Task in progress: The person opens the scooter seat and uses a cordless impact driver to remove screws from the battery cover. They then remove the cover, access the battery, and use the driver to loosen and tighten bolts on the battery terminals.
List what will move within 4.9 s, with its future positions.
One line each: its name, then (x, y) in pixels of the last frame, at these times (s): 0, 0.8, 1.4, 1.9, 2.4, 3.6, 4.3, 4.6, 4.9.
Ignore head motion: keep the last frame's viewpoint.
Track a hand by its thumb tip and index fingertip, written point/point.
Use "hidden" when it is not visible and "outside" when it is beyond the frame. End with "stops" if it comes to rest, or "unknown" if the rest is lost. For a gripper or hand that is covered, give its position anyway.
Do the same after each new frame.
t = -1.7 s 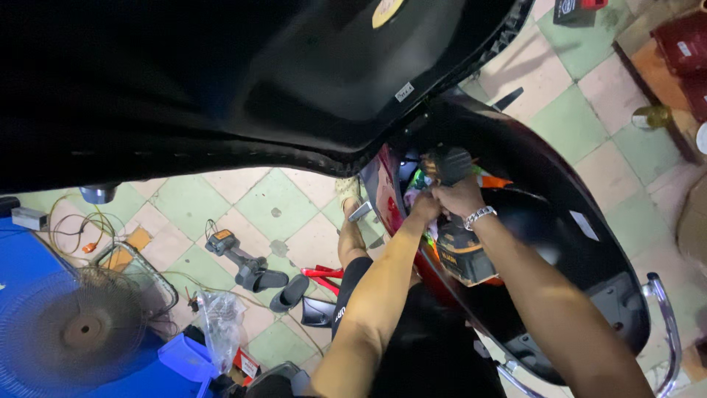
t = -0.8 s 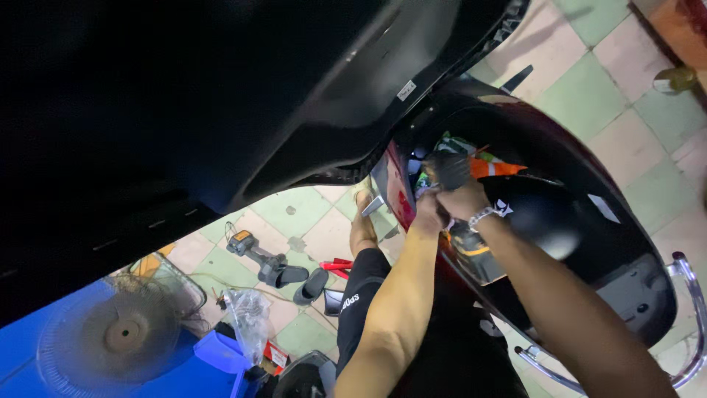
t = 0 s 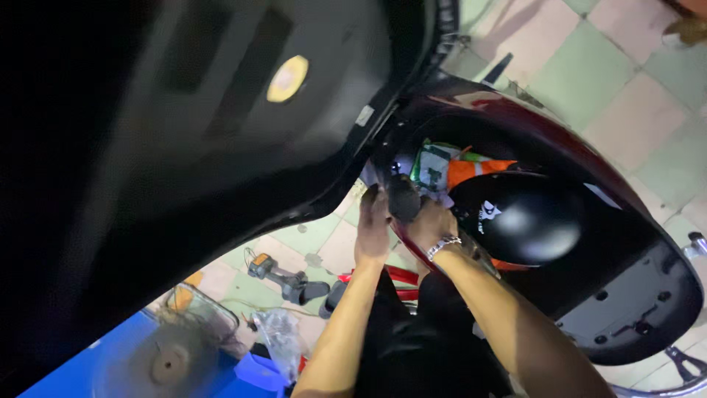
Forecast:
black and orange impact driver: (425, 219) (425, 225) (406, 317) (325, 234) (304, 213) stops
gray and red cordless driver: hidden hidden hidden (205, 132) (205, 132) (263, 266) (417, 236) (425, 209) (431, 204)
left hand: (382, 197)/(380, 190) (393, 194)/(384, 183) (355, 295)/(358, 273) (324, 237)/(302, 221) (292, 226)/(293, 208) (243, 287)/(240, 283) (385, 245)/(393, 240) (402, 220)/(411, 215) (410, 218)/(417, 212)
right hand: (402, 218)/(425, 212) (399, 222)/(422, 213) (389, 342)/(388, 302) (326, 260)/(336, 242) (295, 217)/(311, 212) (287, 280)/(295, 260) (392, 264)/(405, 250) (408, 225)/(416, 213) (417, 226)/(425, 211)

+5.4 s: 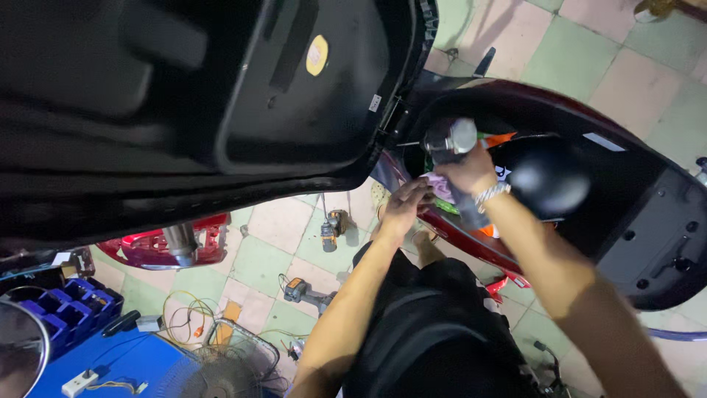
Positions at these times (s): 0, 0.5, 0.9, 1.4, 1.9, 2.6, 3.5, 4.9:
gray and red cordless driver: (453, 149) (412, 118) (418, 139) (425, 128) (475, 140) (490, 101) (446, 82) (451, 241)
left hand: (421, 189)/(427, 183) (373, 202)/(379, 199) (421, 195)/(427, 190) (403, 167)/(387, 153) (411, 149)/(406, 145) (427, 158)/(429, 166) (425, 159)/(429, 168) (337, 231)/(347, 236)
right hand: (436, 170)/(446, 151) (423, 134)/(423, 120) (428, 155)/(434, 143) (427, 154)/(437, 140) (460, 169)/(462, 152) (468, 128)/(469, 119) (457, 97)/(469, 86) (445, 266)/(438, 245)

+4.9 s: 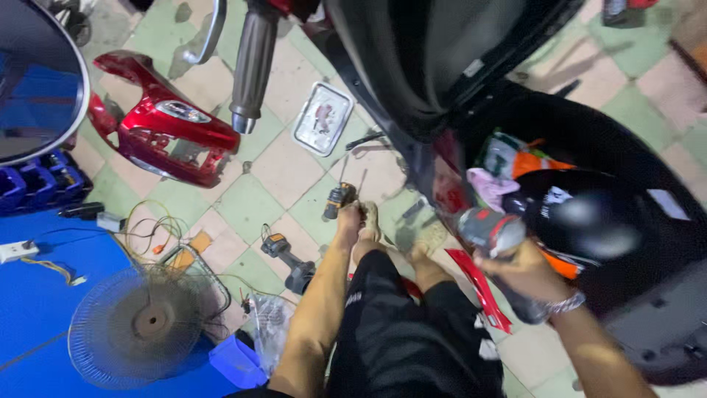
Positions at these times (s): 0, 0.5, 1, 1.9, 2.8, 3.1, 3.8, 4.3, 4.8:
gray and red cordless driver: (495, 241) (379, 242) (380, 245) (382, 198) stops
black scooter seat: (453, 55) hidden hidden outside outside (627, 221) (611, 181) (569, 122) (542, 140)
black scooter storage bin: (585, 210) (585, 210) (585, 210) (623, 275) (636, 275) (644, 305) (662, 377) (679, 338) outside
dark plastic battery cover: (663, 326) (663, 326) (663, 326) (663, 326) (663, 326) (663, 325) (663, 323) (664, 321) outside
left hand: (357, 199)/(364, 207) (307, 143)/(314, 142) (351, 210)/(353, 209) (396, 140)/(378, 122) (458, 174)/(454, 151) (519, 240)/(514, 192) (506, 230)/(515, 193) (571, 251)/(600, 217) (618, 288)/(655, 253)
right hand: (480, 263)/(479, 241) (379, 255)/(386, 246) (370, 234)/(374, 238) (510, 280)/(493, 275) (525, 277)/(511, 280) (545, 295)/(534, 288) (592, 333)/(581, 331) (620, 347)/(600, 351) (653, 380)/(657, 378)

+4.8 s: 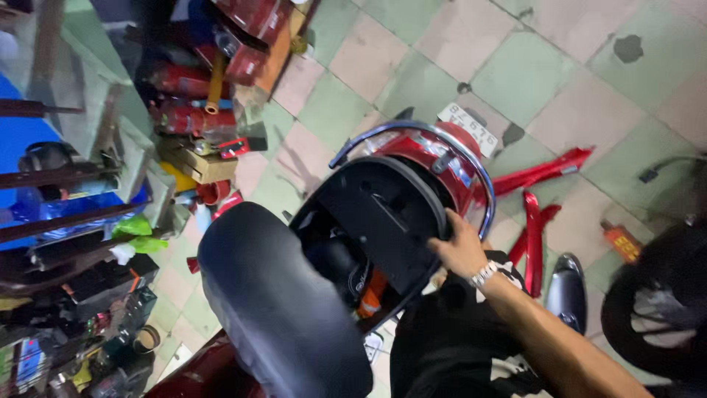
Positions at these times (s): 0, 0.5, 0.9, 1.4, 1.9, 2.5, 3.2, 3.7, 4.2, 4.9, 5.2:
gray and red cordless driver: (401, 304) (401, 304) (401, 304) (401, 304) (401, 304) (401, 304) (396, 300) (399, 361) (423, 369) (454, 309) (451, 311)
black scooter seat: (282, 304) (289, 295) (248, 291) (150, 396) outside outside stops
black scooter storage bin: (370, 238) (345, 243) (340, 250) (360, 236) (364, 227) (352, 246) stops
dark plastic battery cover: (373, 229) (373, 225) (373, 222) (373, 218) (385, 204) hidden hidden (371, 226) stops
left hand: (339, 306)/(296, 314) (329, 244)/(290, 242) (322, 233)/(286, 230) (242, 300)/(205, 313) outside (395, 392)/(391, 392) (403, 288)/(409, 293) (413, 359)/(416, 363) (338, 363)/(336, 355) (410, 265)/(384, 254) (414, 265)/(386, 253)
right hand: (431, 239)/(442, 213) (392, 276)/(398, 254) (417, 257)/(418, 235) (443, 227)/(456, 226) (452, 199)/(480, 193) (424, 364)/(423, 349) (459, 317)/(451, 310) (434, 383)/(419, 362) (456, 378)/(462, 368) (457, 324)/(469, 301) (456, 326)/(466, 299)

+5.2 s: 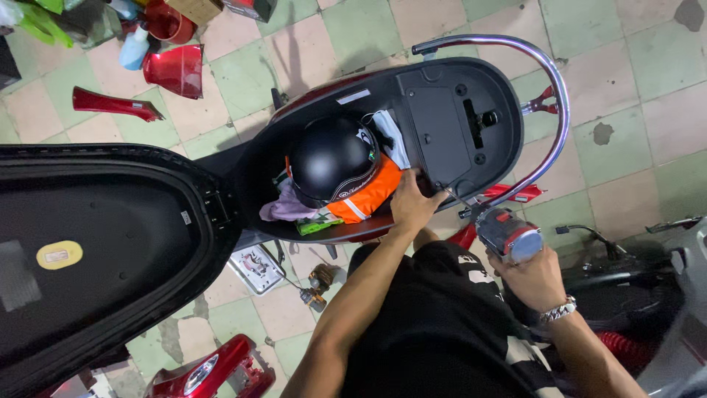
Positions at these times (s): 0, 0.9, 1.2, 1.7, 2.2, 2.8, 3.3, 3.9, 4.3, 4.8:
gray and red cordless driver: (508, 237) (490, 189) (492, 189) (525, 146) (596, 124) (597, 123) (498, 82) (435, 57) (453, 47) (494, 50)
left hand: (447, 193)/(417, 172) (444, 191)/(419, 168) (440, 190)/(438, 179) (444, 177)/(431, 159) (476, 165)/(474, 148) (483, 158)/(476, 156) (418, 134)/(413, 138) (420, 122)/(408, 119) (418, 103)/(411, 87) (418, 103)/(405, 87)
right hand: (489, 257)/(506, 237) (496, 216)/(510, 194) (498, 215)/(513, 194) (516, 180)/(532, 170) (569, 162)/(583, 148) (564, 156)/(572, 134) (484, 117)/(487, 108) (462, 72)/(459, 60) (468, 89)/(476, 58) (495, 98)/(500, 87)

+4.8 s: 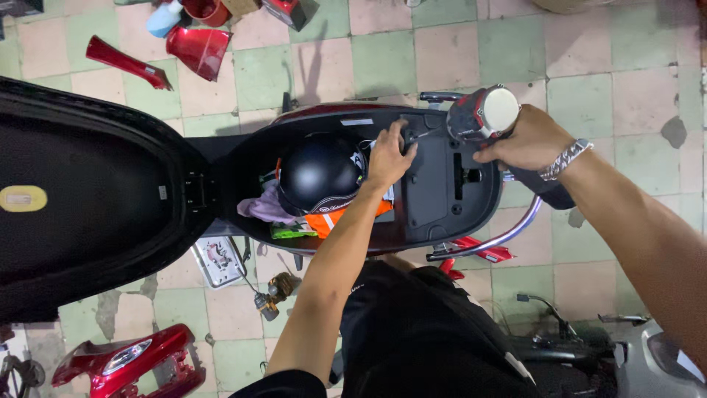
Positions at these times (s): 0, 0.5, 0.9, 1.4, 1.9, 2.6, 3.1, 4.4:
gray and red cordless driver: (487, 117) (540, 186) (537, 217) (556, 225) (540, 236) (505, 242) (480, 213) (431, 161)
dark plastic battery cover: (428, 178) (428, 178) (424, 170) (417, 165) (272, 187) (268, 195) stops
left hand: (414, 144)/(406, 127) (406, 171)/(401, 173) (423, 174)/(416, 176) (412, 168)/(405, 169) (263, 192)/(254, 196) (386, 205)/(391, 210) (420, 181)/(397, 177) (415, 182)/(399, 166)
right hand: (480, 159)/(487, 150) (513, 210)/(520, 191) (506, 236)/(515, 220) (517, 242)/(528, 224) (505, 251)/(513, 238) (476, 257)/(485, 254) (458, 232)/(468, 219) (449, 186)/(458, 178)

